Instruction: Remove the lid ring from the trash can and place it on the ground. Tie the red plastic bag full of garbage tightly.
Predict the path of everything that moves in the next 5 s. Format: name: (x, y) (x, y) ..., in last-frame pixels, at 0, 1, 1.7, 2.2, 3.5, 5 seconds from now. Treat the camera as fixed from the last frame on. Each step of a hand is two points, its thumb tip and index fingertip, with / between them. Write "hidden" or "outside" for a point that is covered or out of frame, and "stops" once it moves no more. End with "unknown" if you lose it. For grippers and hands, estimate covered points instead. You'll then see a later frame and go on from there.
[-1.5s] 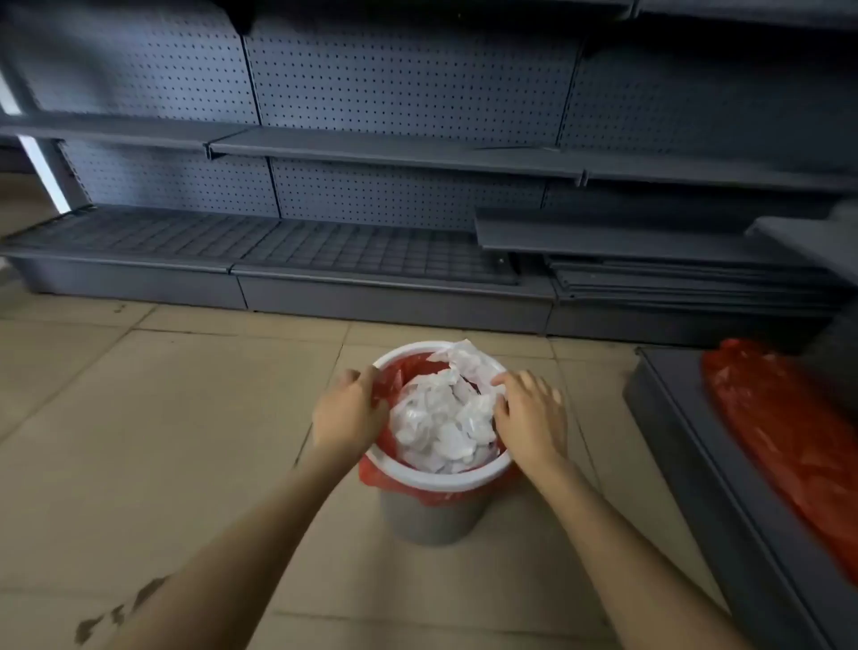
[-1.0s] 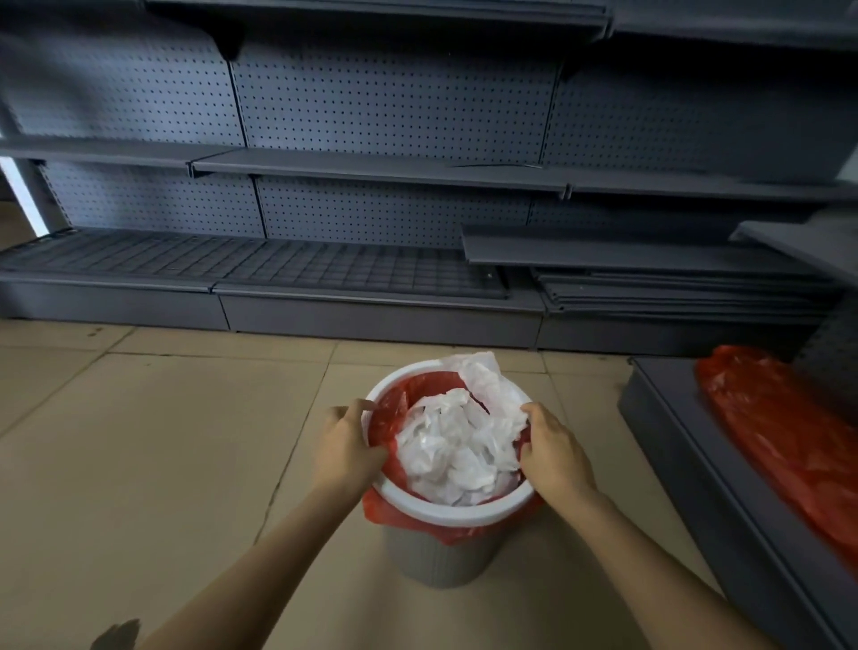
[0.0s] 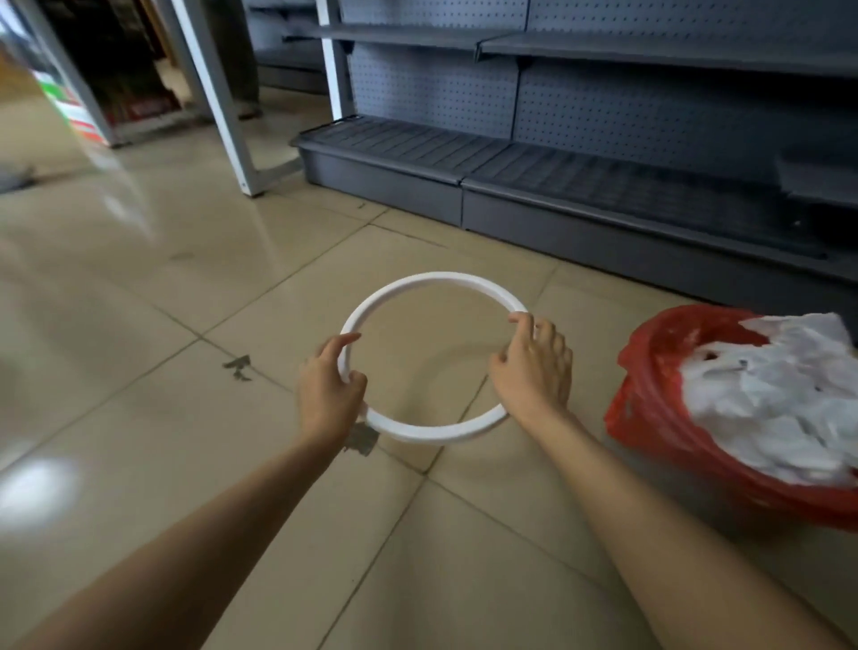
white plastic lid ring: (434, 357) (486, 492) stops
red plastic bag of paper garbage: (744, 409) (744, 409) (744, 409) (744, 409) (748, 433) (723, 433)
left hand: (355, 376)/(360, 334) (403, 373)/(398, 347) (738, 343)/(733, 317) (671, 346)/(681, 317) (665, 307)/(697, 309) (625, 310)/(640, 297)
right hand: (504, 353)/(517, 315) (480, 381)/(475, 355) outside outside outside outside

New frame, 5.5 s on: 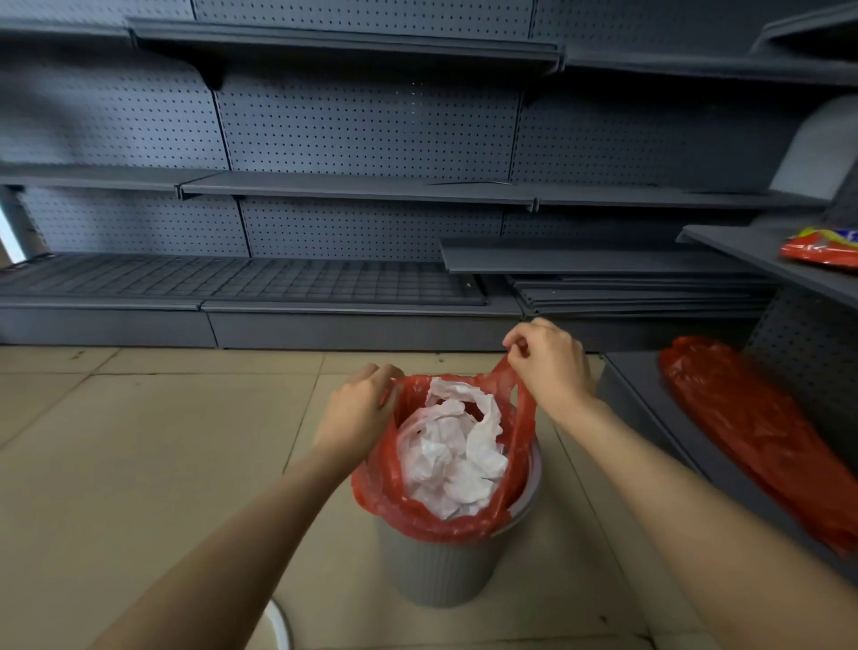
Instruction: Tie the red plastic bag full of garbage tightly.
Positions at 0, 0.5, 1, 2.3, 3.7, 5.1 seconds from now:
left hand: (398, 380)/(401, 373) (338, 423)/(340, 410) (339, 471)/(341, 456) (374, 357)/(365, 371) (407, 287)/(409, 296) (456, 358)/(459, 321)
right hand: (519, 343)/(508, 343) (494, 348)/(484, 346) (485, 367)/(478, 367) (500, 341)/(490, 339) (506, 314)/(514, 318) (469, 363)/(456, 315)

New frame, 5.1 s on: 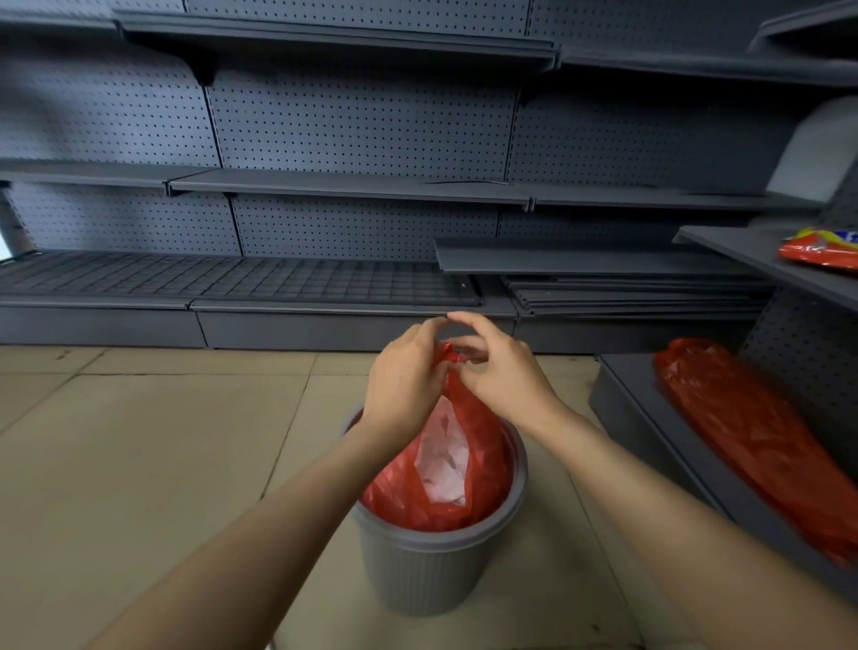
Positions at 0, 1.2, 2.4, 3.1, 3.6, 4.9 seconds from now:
left hand: (445, 361)/(449, 322) (445, 391)/(426, 375) (427, 382)/(423, 380) (446, 380)/(448, 378) (435, 390)/(434, 382) (379, 435)/(379, 407)
right hand: (458, 366)/(445, 316) (438, 361)/(432, 359) (429, 399)/(433, 390) (448, 382)/(453, 373) (449, 385)/(457, 382) (489, 431)/(477, 406)

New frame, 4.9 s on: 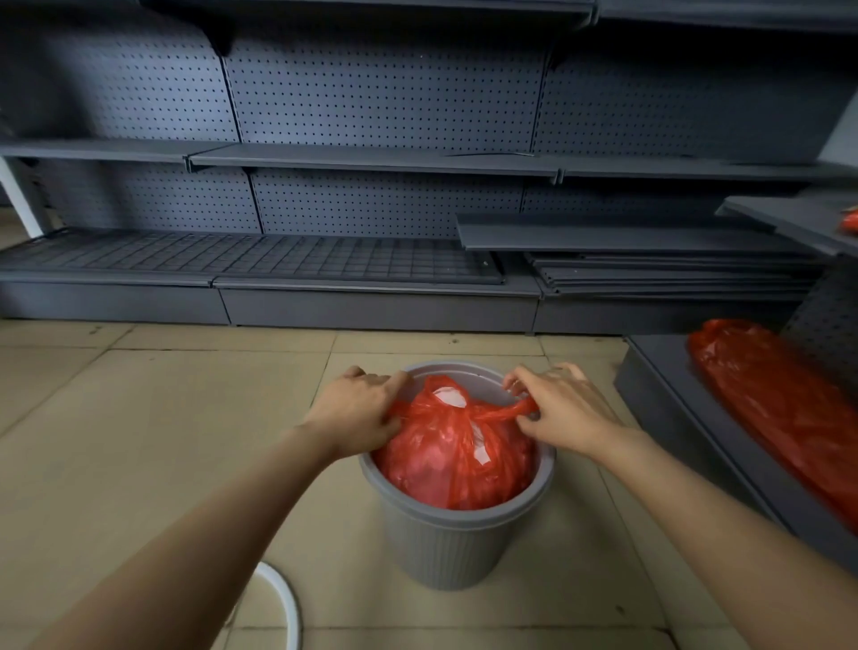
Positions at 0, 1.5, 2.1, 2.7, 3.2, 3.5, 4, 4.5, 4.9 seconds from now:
left hand: (404, 412)/(403, 383) (392, 385)/(379, 378) (385, 394)/(385, 387) (419, 371)/(412, 361) (456, 359)/(456, 326) (480, 354)/(476, 348) (480, 384)/(487, 318) (483, 387)/(474, 374) (485, 392)/(460, 389)
right hand: (517, 411)/(504, 384) (529, 381)/(538, 374) (526, 389)/(538, 386) (508, 360)/(511, 349) (462, 358)/(463, 338) (479, 354)/(479, 342) (482, 361)/(499, 349) (468, 362)/(477, 351) (485, 385)/(476, 369)

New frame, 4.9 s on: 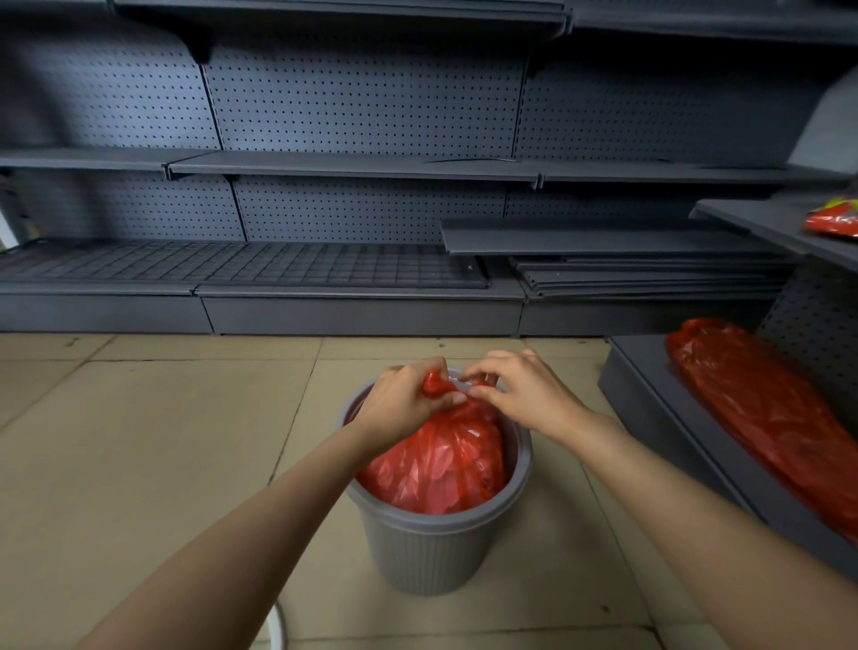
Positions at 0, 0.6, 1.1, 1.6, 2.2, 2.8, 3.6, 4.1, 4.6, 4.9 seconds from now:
red plastic bag of paper garbage: (436, 456) (434, 465) (431, 468) (437, 461) (424, 457) (421, 466) (434, 471) (429, 474) (433, 469) (439, 453)
left hand: (464, 396)/(440, 394) (433, 407)/(438, 397) (426, 407)/(440, 397) (431, 412)/(438, 399) (401, 407)/(399, 410) (411, 409)/(423, 401) (417, 410)/(433, 367) (441, 393)/(441, 372) (394, 436)/(392, 431) (405, 394)/(394, 396)
right hand: (465, 389)/(455, 373) (432, 425)/(464, 415) (423, 436)/(440, 427) (461, 383)/(454, 377) (433, 392)/(436, 374) (424, 404)/(426, 388) (446, 410)/(444, 409) (438, 406)/(445, 399) (461, 421)/(470, 418) (462, 386)/(467, 385)

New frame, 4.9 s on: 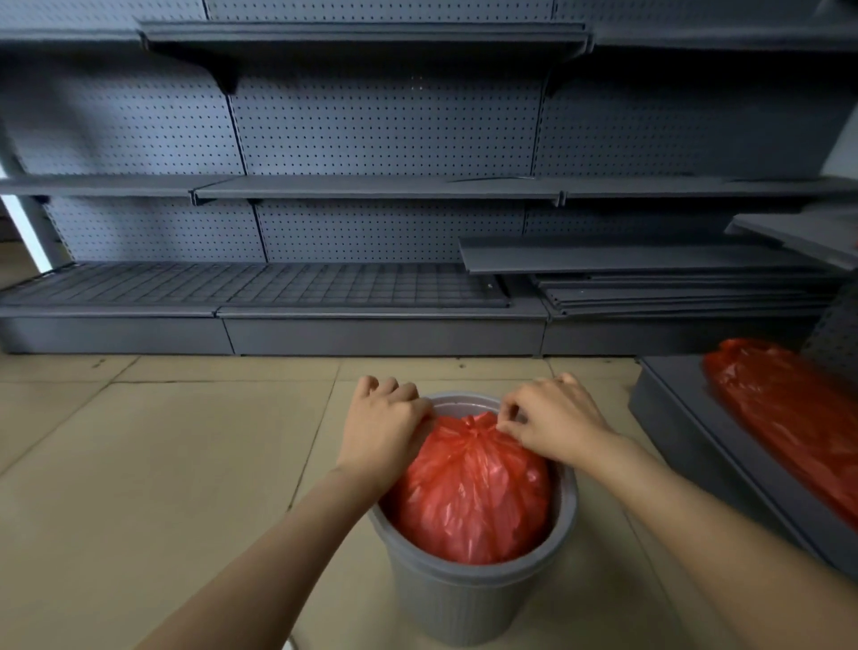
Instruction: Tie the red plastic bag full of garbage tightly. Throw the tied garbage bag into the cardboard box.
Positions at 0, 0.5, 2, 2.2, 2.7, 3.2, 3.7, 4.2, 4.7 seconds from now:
red plastic bag of paper garbage: (469, 489) (456, 467) hidden hidden hidden hidden hidden hidden hidden
left hand: (432, 425)/(421, 426) (428, 240)/(415, 249) unknown
right hand: (493, 416)/(498, 414) (470, 252)/(472, 256) unknown

